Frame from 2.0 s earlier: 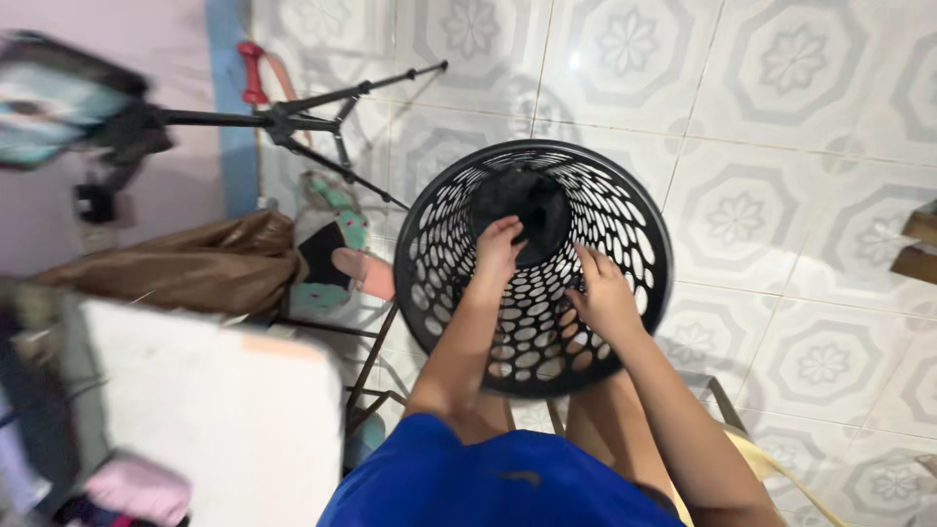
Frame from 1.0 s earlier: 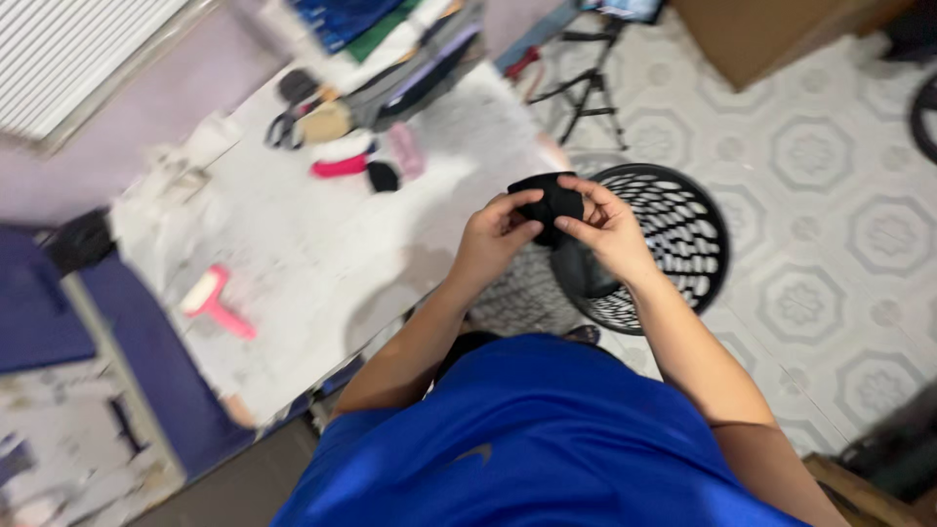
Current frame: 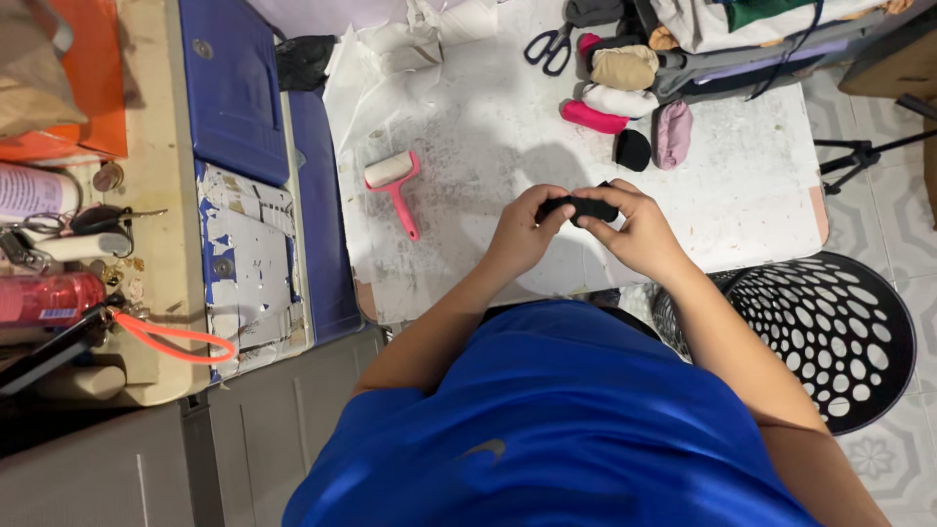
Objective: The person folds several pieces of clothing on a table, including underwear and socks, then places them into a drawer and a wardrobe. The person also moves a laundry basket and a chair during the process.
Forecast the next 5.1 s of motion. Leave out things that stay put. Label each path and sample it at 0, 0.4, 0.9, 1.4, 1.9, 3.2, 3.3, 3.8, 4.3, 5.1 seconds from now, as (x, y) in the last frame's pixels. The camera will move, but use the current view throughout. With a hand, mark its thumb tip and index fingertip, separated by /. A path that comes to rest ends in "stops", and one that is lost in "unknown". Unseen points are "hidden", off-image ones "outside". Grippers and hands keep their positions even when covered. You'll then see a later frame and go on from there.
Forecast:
black sock: (577, 209) (587, 201) (569, 212) (573, 219) (590, 213) (660, 178) (662, 180) (649, 172) (634, 170) (639, 229)
bunch of rolled beige, white and pink garments: (621, 100) (621, 100) (621, 100) (621, 100) (621, 100) (621, 100) (621, 100) (621, 100) (630, 86) (603, 226)
bunch of rolled dark gray and pink garments: (594, 18) (594, 18) (594, 18) (594, 18) (594, 18) (594, 18) (594, 18) outside (644, 53) (577, 202)
left hand: (574, 211)/(571, 194) (578, 224)/(573, 212) (554, 208)/(558, 195) (577, 218)/(573, 213) (571, 206)/(565, 187) (658, 167)/(648, 156) (665, 170)/(654, 160) (623, 11)/outside (664, 55)/(636, 35) (593, 202)/(557, 198)
right hand: (584, 224)/(582, 197) (606, 176)/(597, 177) (590, 203)/(574, 208) (583, 212)/(577, 225) (602, 221)/(600, 214) (682, 147)/(678, 141) (684, 145)/(667, 148) (659, 132)/(644, 146) (663, 109)/(634, 123) (610, 181)/(592, 194)

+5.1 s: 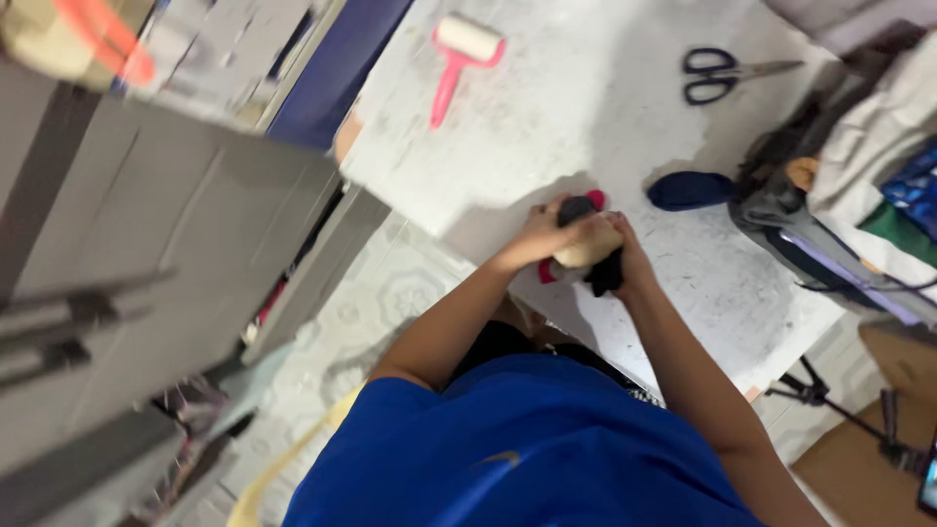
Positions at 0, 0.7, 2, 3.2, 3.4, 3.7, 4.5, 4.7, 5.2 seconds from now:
black sock: (605, 274) (743, 280) (496, 369) (379, 376) (363, 391) (350, 406) hidden hidden hidden
bunch of rolled beige, white and pink garments: (583, 249) (738, 246) (462, 361) (367, 347) (355, 360) (344, 369) (336, 315) (363, 321) (349, 313)
bunch of rolled dark gray and pink garments: (580, 209) (762, 195) (417, 317) (297, 348) (285, 348) (289, 347) (306, 346) (334, 331) (315, 346)
gray wardrobe drawer: (315, 274) (315, 274) (315, 274) (302, 311) (287, 321) (298, 320) (380, 366) stops
left hand: (593, 221)/(567, 191) (805, 241)/(762, 179) (430, 390)/(387, 370) (267, 407)/(223, 380) (246, 413)/(218, 377) (245, 419)/(234, 382) (288, 393)/(244, 393) (313, 365)/(282, 371) (276, 410)/(229, 414)
right hand: (621, 215)/(597, 213) (790, 254)/(759, 232) (459, 336)/(429, 331) (367, 346)/(345, 338) (354, 362)/(333, 355) (340, 378)/(320, 370) (312, 353)/(328, 311) (315, 344)/(338, 301) (323, 379)/(314, 346)

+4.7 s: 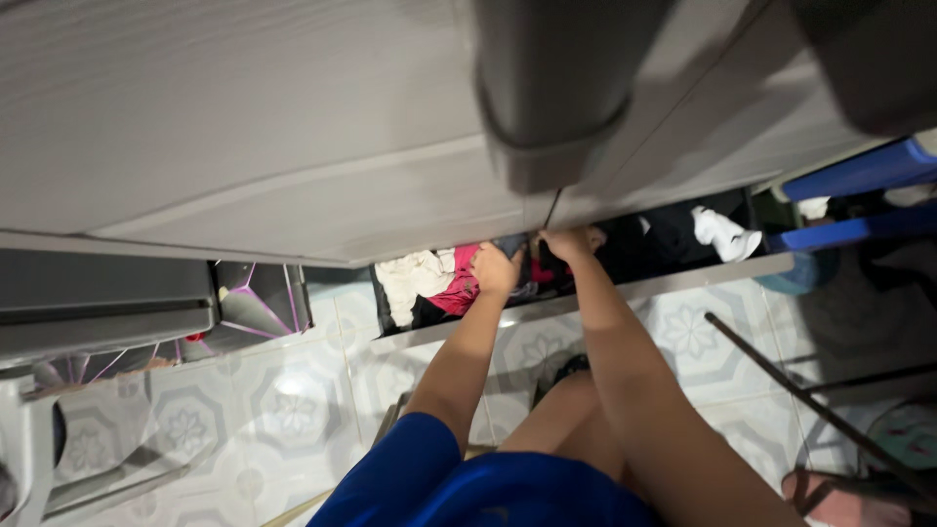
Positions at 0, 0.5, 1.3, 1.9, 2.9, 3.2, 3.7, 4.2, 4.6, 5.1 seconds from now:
bunch of rolled dark gray and pink garments: (511, 249) (485, 255) (485, 255) hidden hidden hidden hidden hidden hidden hidden
gray wardrobe drawer: (583, 300) (583, 300) (583, 300) (549, 268) (604, 301) stops
left gray wardrobe door: (263, 124) (263, 124) (263, 124) (263, 124) (282, 87) (305, 61) (238, 159) (302, 304) (254, 360) (254, 360)
right gray wardrobe door: (732, 102) (732, 102) (732, 102) (732, 102) outside outside outside outside outside (768, 172)
left hand: (525, 252)/(488, 246) (498, 266)/(457, 248) (450, 357)/(424, 343) (435, 312)/(428, 291) (482, 140)/(423, 111) (490, 101)/(451, 81) (442, 273)/(389, 303) (484, 310)/(430, 323) (612, 282)/(603, 260) outside
right hand: (529, 236)/(564, 210) (543, 265)/(555, 229) (633, 311)/(674, 306) (654, 242)/(625, 234) (511, 104)/(503, 67) (521, 92)/(522, 66) (669, 180)/(748, 113) (753, 261)/(802, 192) (766, 276)/(782, 234) outside

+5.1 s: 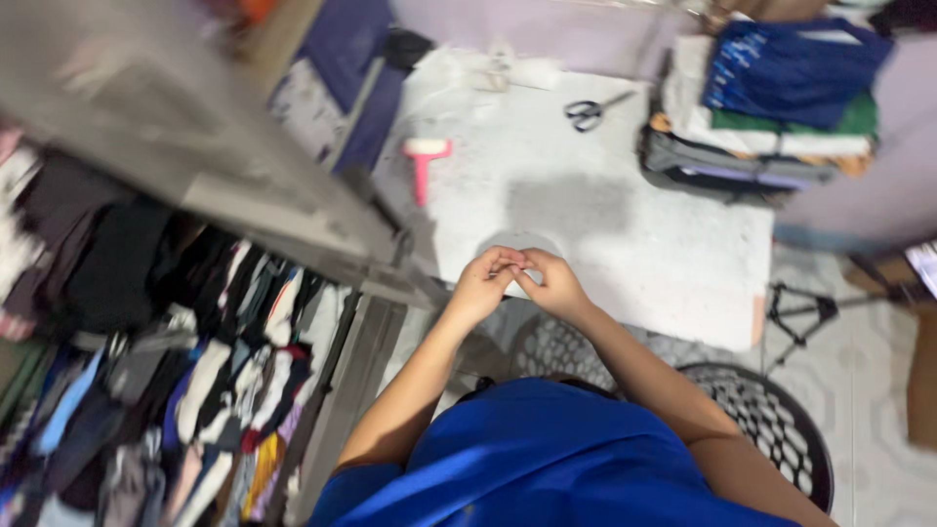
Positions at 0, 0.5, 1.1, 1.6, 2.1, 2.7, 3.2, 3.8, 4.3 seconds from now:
folded clothes stack with blue top: (783, 81) (783, 81) (783, 81) (809, 58) (783, 72) (795, 69) (820, 87) (726, 153) (544, 406)
left hand: (516, 266)/(520, 259) (671, 192)/(673, 180) (689, 131)/(683, 139) (732, 92)/(731, 104) (734, 97)/(704, 98) (704, 112)/(700, 124) (769, 183)/(755, 169) (702, 194)/(686, 175) (583, 411)/(543, 378)
right hand: (512, 270)/(510, 259) (741, 225)/(741, 217) (798, 162)/(787, 163) (848, 118)/(824, 104) (800, 168)/(797, 166) (830, 136)/(811, 129) (816, 93)/(791, 85) (689, 164)/(653, 163) (516, 369)/(473, 382)

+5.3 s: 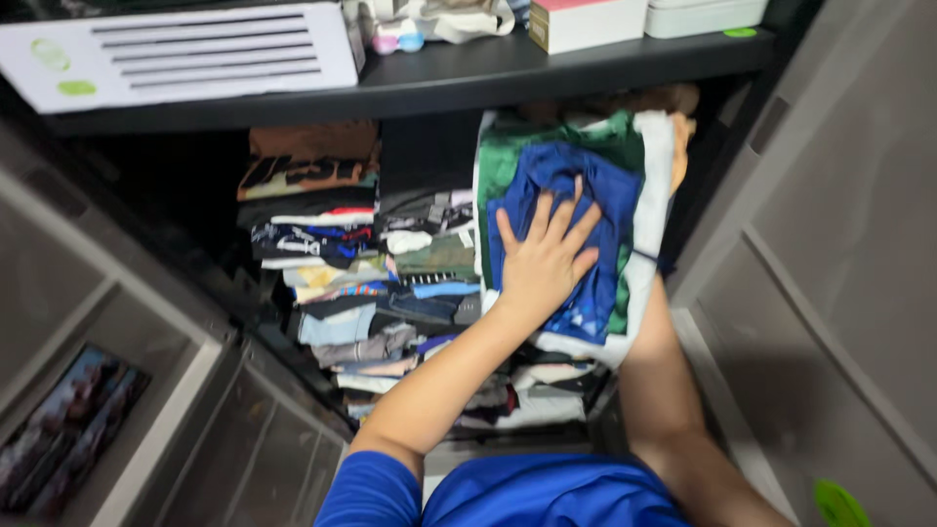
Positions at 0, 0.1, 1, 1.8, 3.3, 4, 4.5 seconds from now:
folded clothes stack with blue top: (574, 234) (550, 215) (405, 197) (402, 221) hidden hidden hidden
left hand: (597, 253)/(597, 204) (573, 205)/(568, 159) (325, 115)/(321, 116) (329, 175)/(326, 164) outside outside outside
right hand: (609, 195)/(585, 159) (578, 152)/(562, 124) (393, 196)/(389, 137) (395, 238)/(392, 184) outside outside outside

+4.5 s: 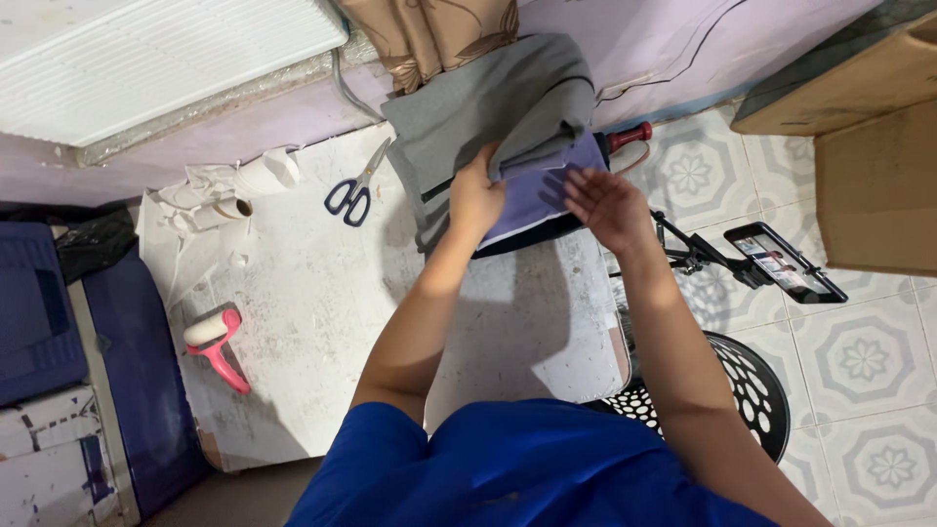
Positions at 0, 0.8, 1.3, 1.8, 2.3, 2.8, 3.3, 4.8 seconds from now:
folded gray and lavender clothes stack: (490, 135) (509, 156) (526, 316) (399, 417) outside outside outside outside
left hand: (501, 178)/(500, 140) (522, 190)/(533, 165) (513, 396)/(534, 340) (359, 423)/(377, 386) outside outside outside outside
right hand: (609, 175)/(589, 174) (590, 229)/(568, 223) (582, 240)/(541, 225) (480, 336)/(440, 328) outside outside outside outside

